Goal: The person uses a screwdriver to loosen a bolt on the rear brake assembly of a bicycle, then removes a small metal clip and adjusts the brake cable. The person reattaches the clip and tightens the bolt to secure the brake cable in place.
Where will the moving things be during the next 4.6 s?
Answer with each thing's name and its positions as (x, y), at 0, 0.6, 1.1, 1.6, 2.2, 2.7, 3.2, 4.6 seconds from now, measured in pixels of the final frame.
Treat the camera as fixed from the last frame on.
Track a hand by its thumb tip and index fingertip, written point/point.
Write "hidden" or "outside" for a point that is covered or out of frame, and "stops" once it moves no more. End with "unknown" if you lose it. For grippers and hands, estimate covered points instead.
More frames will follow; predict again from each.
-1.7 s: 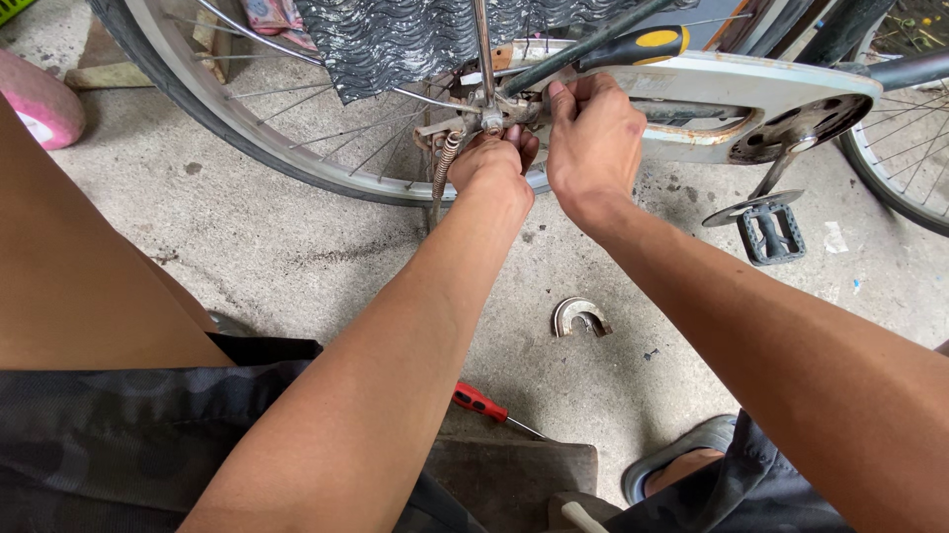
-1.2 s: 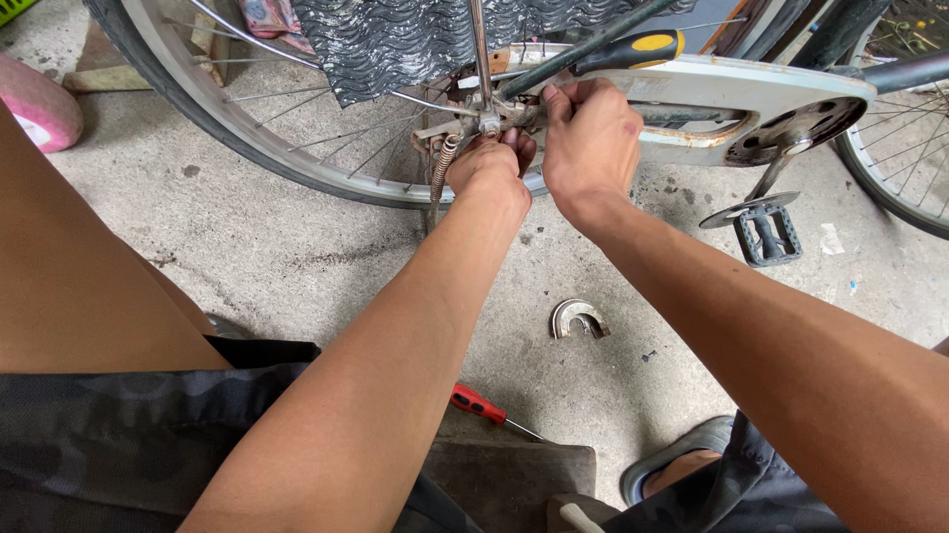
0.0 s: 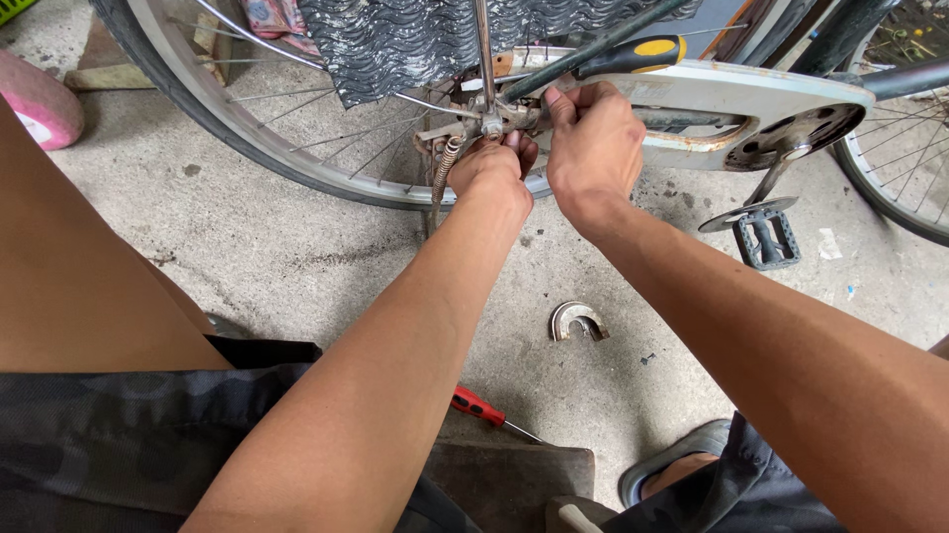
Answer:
rusty flat metal strip: hidden hidden hidden hidden (519, 139) (527, 141) (542, 120) (529, 135)
left hand: (498, 138)/(503, 138) (499, 136)/(505, 138) (494, 140)/(505, 140) (495, 145)/(502, 143) (504, 155)/(510, 149) (503, 168)/(512, 160) (515, 148)/(525, 140) (524, 172)/(523, 156)
right hand: (550, 90)/(569, 107) (545, 104)/(567, 110) (548, 101)/(565, 109) (553, 101)/(567, 109) (576, 115)/(576, 123) (577, 136)/(580, 126) (575, 146)/(577, 149) (557, 153)/(557, 156)

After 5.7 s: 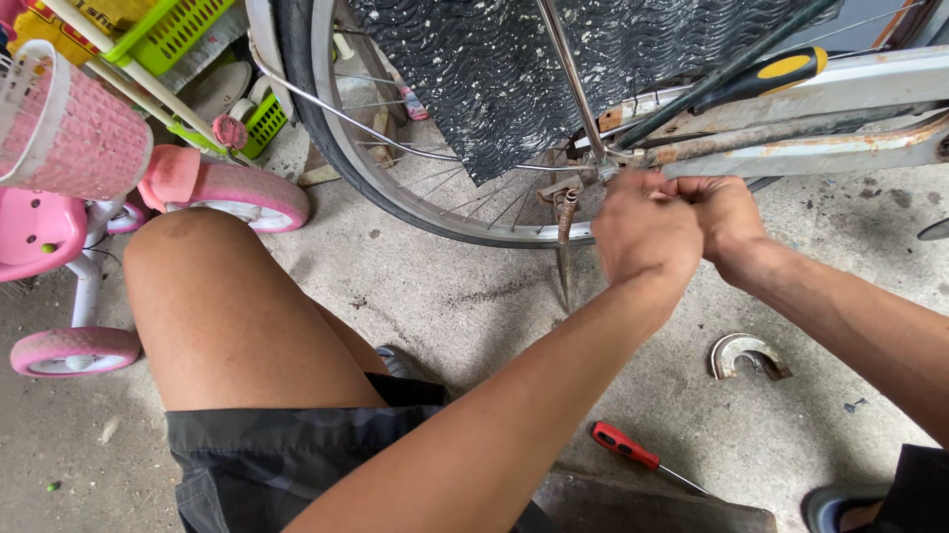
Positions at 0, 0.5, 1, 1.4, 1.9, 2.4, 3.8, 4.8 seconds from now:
left hand: (667, 196)/(654, 179) (714, 181)/(693, 191) (712, 177)/(669, 174) (673, 182)/(669, 154) (684, 143)/(673, 152) (672, 138)/(643, 104) (647, 170)/(642, 144) (617, 166)/(612, 160)
right hand: (661, 200)/(652, 188) (661, 217)/(673, 216) (662, 213)/(664, 208) (666, 224)/(665, 221) (668, 167)/(653, 175) (657, 196)/(672, 153) (709, 162)/(691, 175) (670, 139)/(699, 175)

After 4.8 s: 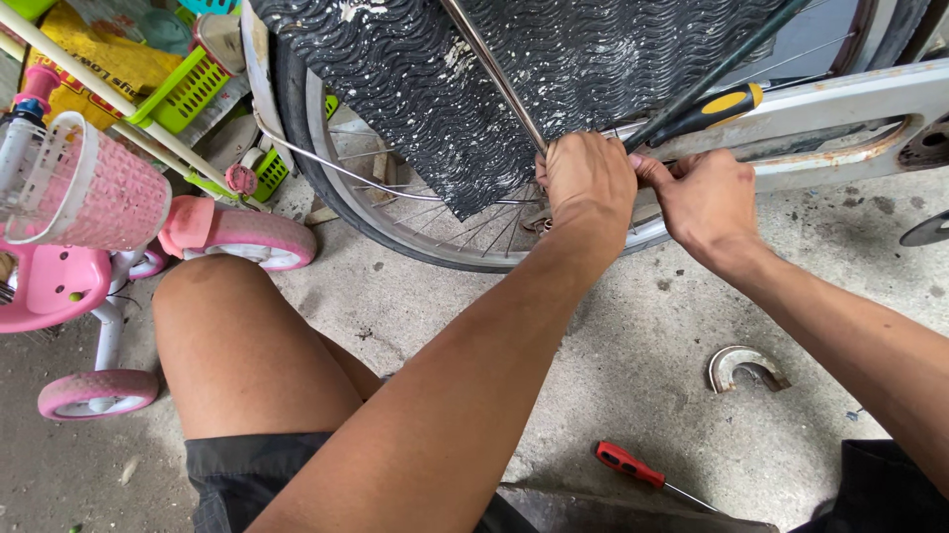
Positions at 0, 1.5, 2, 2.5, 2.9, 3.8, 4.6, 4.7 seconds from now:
small silver metal clip: hidden hidden hidden (647, 192) (647, 188) (630, 198) (620, 196) (622, 194)
left hand: (587, 185)/(584, 180) (588, 185)/(582, 179) (655, 188)/(629, 180) (624, 219)/(630, 224) (625, 206)/(620, 200) stops
right hand: (631, 159)/(663, 188) (622, 158)/(662, 189) (654, 177)/(653, 210) (646, 176)/(643, 177) (651, 171)/(648, 160) (638, 198)/(632, 193) (631, 196)/(628, 178) (636, 189)/(632, 175)

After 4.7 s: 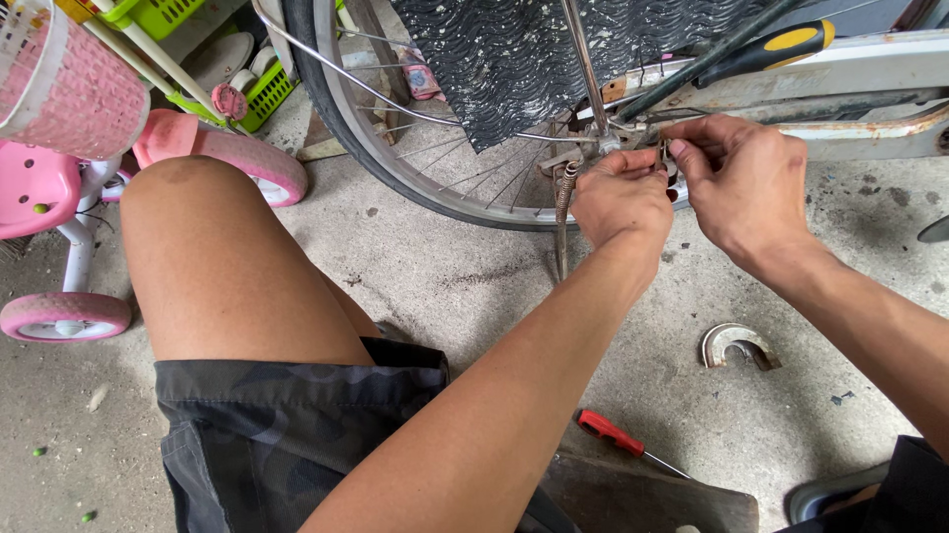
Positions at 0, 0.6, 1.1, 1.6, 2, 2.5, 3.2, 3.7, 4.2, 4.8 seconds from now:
small silver metal clip: (663, 154) (666, 155) (663, 153) (663, 154) (663, 154) (665, 145) (682, 137) (679, 151) (677, 159) (688, 161)
left hand: (659, 175)/(654, 165) (663, 169)/(656, 158) (667, 157)/(653, 157) (663, 165)/(653, 155) (660, 163)/(654, 155) (656, 164)/(653, 153) (641, 169)/(641, 156) (629, 154)/(623, 153) (620, 151)/(604, 144) (644, 144)/(639, 140)
right hand: (682, 149)/(678, 133) (678, 148)/(678, 136) (675, 145)/(680, 133) (675, 147)/(682, 141) (673, 144)/(685, 140) (679, 149)/(689, 137) (698, 123)/(702, 118) (696, 139)/(702, 137) (692, 147)/(699, 145) (702, 148)/(709, 151)

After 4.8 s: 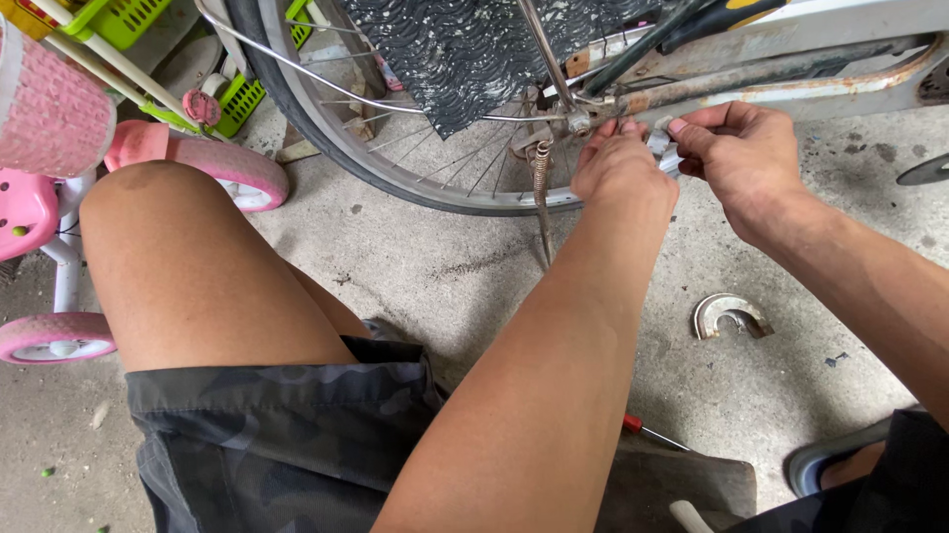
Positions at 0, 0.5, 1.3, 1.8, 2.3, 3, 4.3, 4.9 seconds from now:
small silver metal clip: (661, 139) (678, 140) (672, 142) (667, 134) (670, 159) (675, 184) (656, 164) (653, 164)
rusty flat metal strip: hidden hidden hidden (625, 125) (623, 127) (625, 129) (640, 166) (640, 161)
left hand: (618, 125)/(613, 122) (658, 116)/(652, 120) (640, 127)/(629, 128) (618, 137)/(620, 126) (613, 138)/(613, 129) (626, 147)/(637, 135) (645, 173)/(633, 171) (647, 173)/(637, 170)
right hand: (674, 124)/(682, 126) (693, 124)/(698, 126) (687, 129)/(692, 132) (687, 125)/(681, 116) (678, 122)/(670, 133) (671, 147)/(662, 140) (675, 130)/(671, 126) (661, 144)/(658, 140)

